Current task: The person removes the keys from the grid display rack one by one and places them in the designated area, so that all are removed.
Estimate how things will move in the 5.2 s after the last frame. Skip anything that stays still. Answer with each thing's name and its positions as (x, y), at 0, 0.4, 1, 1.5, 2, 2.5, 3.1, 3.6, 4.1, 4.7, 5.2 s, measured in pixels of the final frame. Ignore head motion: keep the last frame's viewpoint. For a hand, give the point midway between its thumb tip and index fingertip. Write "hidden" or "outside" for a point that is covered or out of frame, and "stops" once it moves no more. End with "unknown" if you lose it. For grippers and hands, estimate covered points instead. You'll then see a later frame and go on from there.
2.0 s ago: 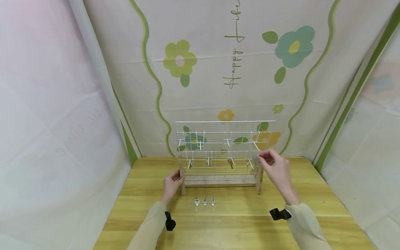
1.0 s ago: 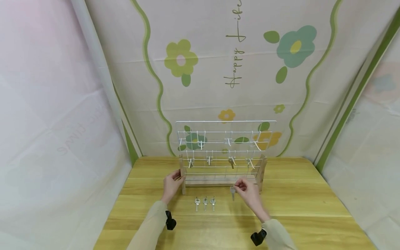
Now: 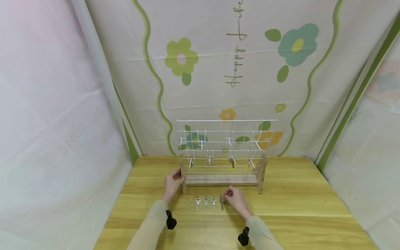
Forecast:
right hand: (224, 198) (223, 199) (224, 200) (225, 197) (215, 184) (200, 175) (193, 166) (192, 163) (190, 164) (191, 164) (191, 167)

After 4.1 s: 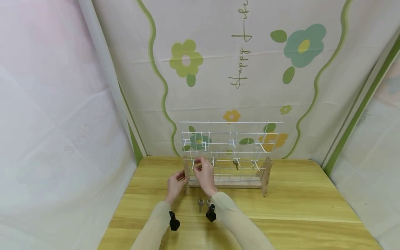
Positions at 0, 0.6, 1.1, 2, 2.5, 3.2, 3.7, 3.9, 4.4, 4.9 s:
silver key: (195, 166) (193, 166) (194, 169) (194, 176) (208, 184) (227, 194) (233, 202) stops
right hand: (193, 165) (194, 165) (194, 169) (197, 175) (211, 183) (230, 193) (235, 200) stops

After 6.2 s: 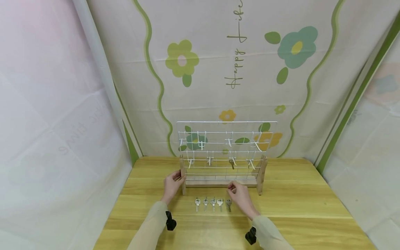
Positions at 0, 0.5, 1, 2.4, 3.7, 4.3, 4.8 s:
silver key: (210, 162) (210, 162) (210, 162) (209, 163) (213, 178) (229, 192) (236, 199)
right hand: (228, 191) (215, 171) (212, 163) (209, 163) (215, 176) (233, 190) (240, 197)

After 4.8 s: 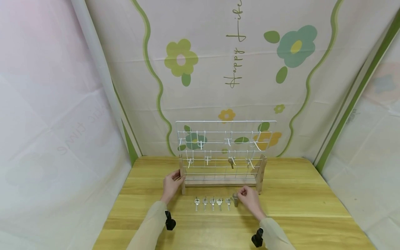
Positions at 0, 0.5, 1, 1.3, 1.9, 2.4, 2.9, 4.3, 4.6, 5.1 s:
silver key: (231, 162) (231, 162) (231, 162) (231, 162) (231, 162) (231, 162) (231, 163) (233, 172) (235, 178) (241, 190)
right hand: (240, 197) (240, 200) (241, 200) (240, 201) (239, 189) (237, 171) (234, 162) (236, 169) (237, 176) (244, 189)

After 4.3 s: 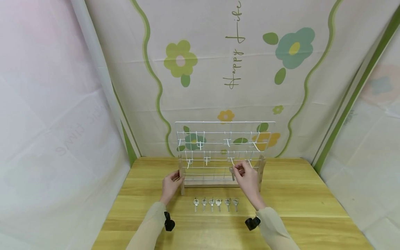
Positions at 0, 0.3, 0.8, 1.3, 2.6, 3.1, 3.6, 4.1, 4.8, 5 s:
silver key: (232, 172) (234, 178) (240, 191) (242, 199) (244, 203) stops
right hand: (235, 169) (237, 176) (243, 189) (245, 197) (248, 201) (250, 198) (254, 179) (253, 166) stops

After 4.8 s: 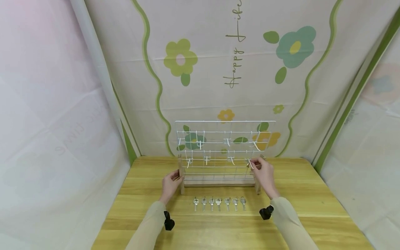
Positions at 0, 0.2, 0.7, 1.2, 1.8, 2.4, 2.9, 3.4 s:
silver key: (248, 165) (249, 168) (250, 172) (252, 174) (254, 187) (251, 198) (252, 202) (251, 202)
right hand: (252, 164) (253, 166) (255, 171) (257, 172) (259, 185) (257, 197) (258, 200) (257, 200)

